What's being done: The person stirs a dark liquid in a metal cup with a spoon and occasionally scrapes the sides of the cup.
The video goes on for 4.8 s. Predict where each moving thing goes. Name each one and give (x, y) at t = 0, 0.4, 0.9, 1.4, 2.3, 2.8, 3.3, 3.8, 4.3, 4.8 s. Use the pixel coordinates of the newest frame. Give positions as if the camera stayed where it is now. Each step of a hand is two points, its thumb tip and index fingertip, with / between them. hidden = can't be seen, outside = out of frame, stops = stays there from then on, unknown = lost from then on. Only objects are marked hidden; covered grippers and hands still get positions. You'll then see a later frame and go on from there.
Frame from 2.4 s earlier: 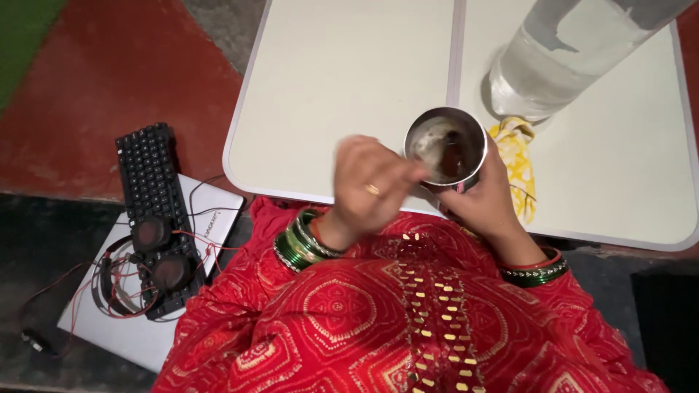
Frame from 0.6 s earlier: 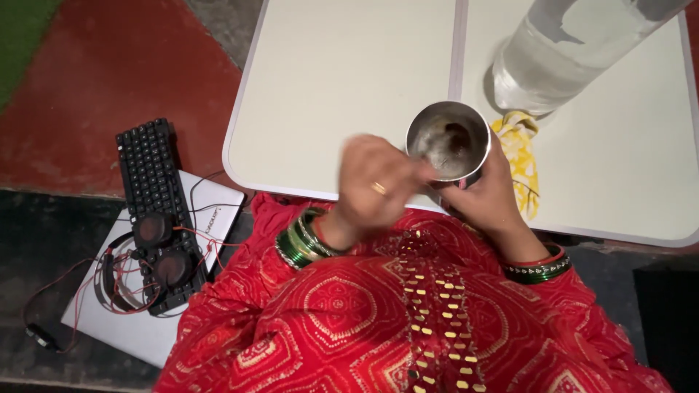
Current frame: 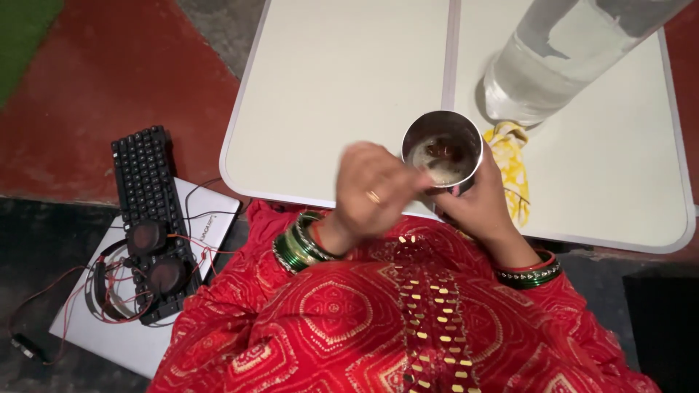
metal spoon: (428, 169) (422, 169) (411, 156) (417, 165) (428, 176) (420, 171) (417, 164) (417, 155) stops
left hand: (427, 180)/(420, 171) (424, 178)/(417, 171) (414, 172)/(407, 161) (423, 183)/(409, 172) (426, 181)/(418, 173) (424, 186)/(417, 178) (424, 185)/(419, 178) (422, 175)/(422, 167) (421, 170)/(414, 163) (418, 169)/(412, 165)

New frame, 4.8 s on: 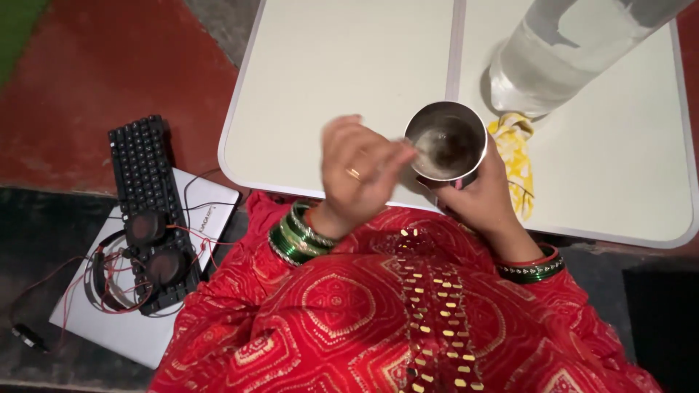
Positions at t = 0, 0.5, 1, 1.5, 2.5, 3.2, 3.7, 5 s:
metal spoon: (417, 148) (422, 153) (420, 148) (419, 146) (418, 151) (430, 159) (428, 158) (424, 151)
left hand: (419, 161)/(413, 157) (422, 165)/(413, 157) (422, 162)/(411, 156) (417, 157)/(410, 151) (421, 165)/(414, 159) (432, 170)/(422, 166) (432, 173)/(420, 167) (424, 165)/(415, 157)

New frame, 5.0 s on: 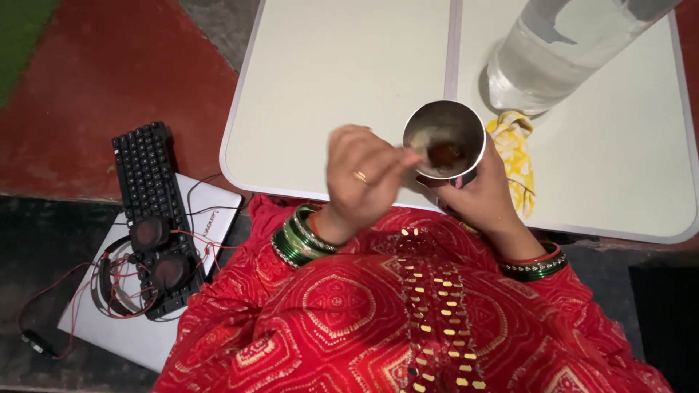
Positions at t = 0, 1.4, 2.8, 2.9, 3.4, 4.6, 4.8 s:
metal spoon: (422, 153) (415, 154) (424, 161) (413, 157) (415, 154) (430, 161) (433, 172)
left hand: (422, 166)/(413, 159) (425, 172)/(416, 164) (420, 170)/(417, 167) (420, 172)/(417, 165) (417, 168)/(416, 161) (427, 171)/(420, 165) (432, 180)/(431, 175)

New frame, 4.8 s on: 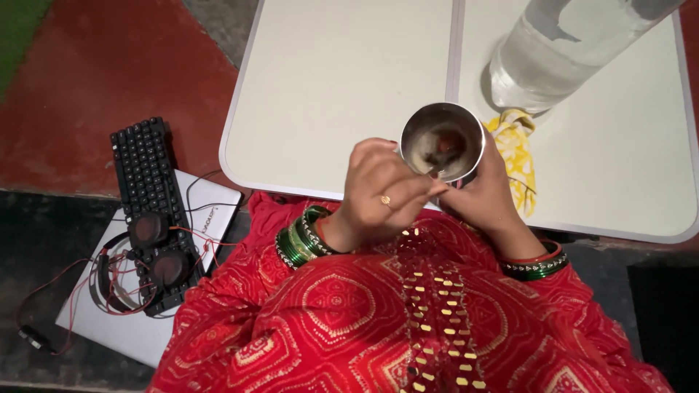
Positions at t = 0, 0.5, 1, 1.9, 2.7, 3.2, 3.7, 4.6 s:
metal spoon: (435, 170) (434, 170) (433, 166) (422, 153) (420, 157) (424, 161) (432, 167) (408, 148)
left hand: (433, 178)/(433, 174) (435, 179)/(431, 174) (432, 175)/(428, 171) (426, 171)/(424, 165) (424, 169)/(422, 163) (425, 170)/(416, 169) (428, 172)/(420, 169) (399, 152)/(393, 149)

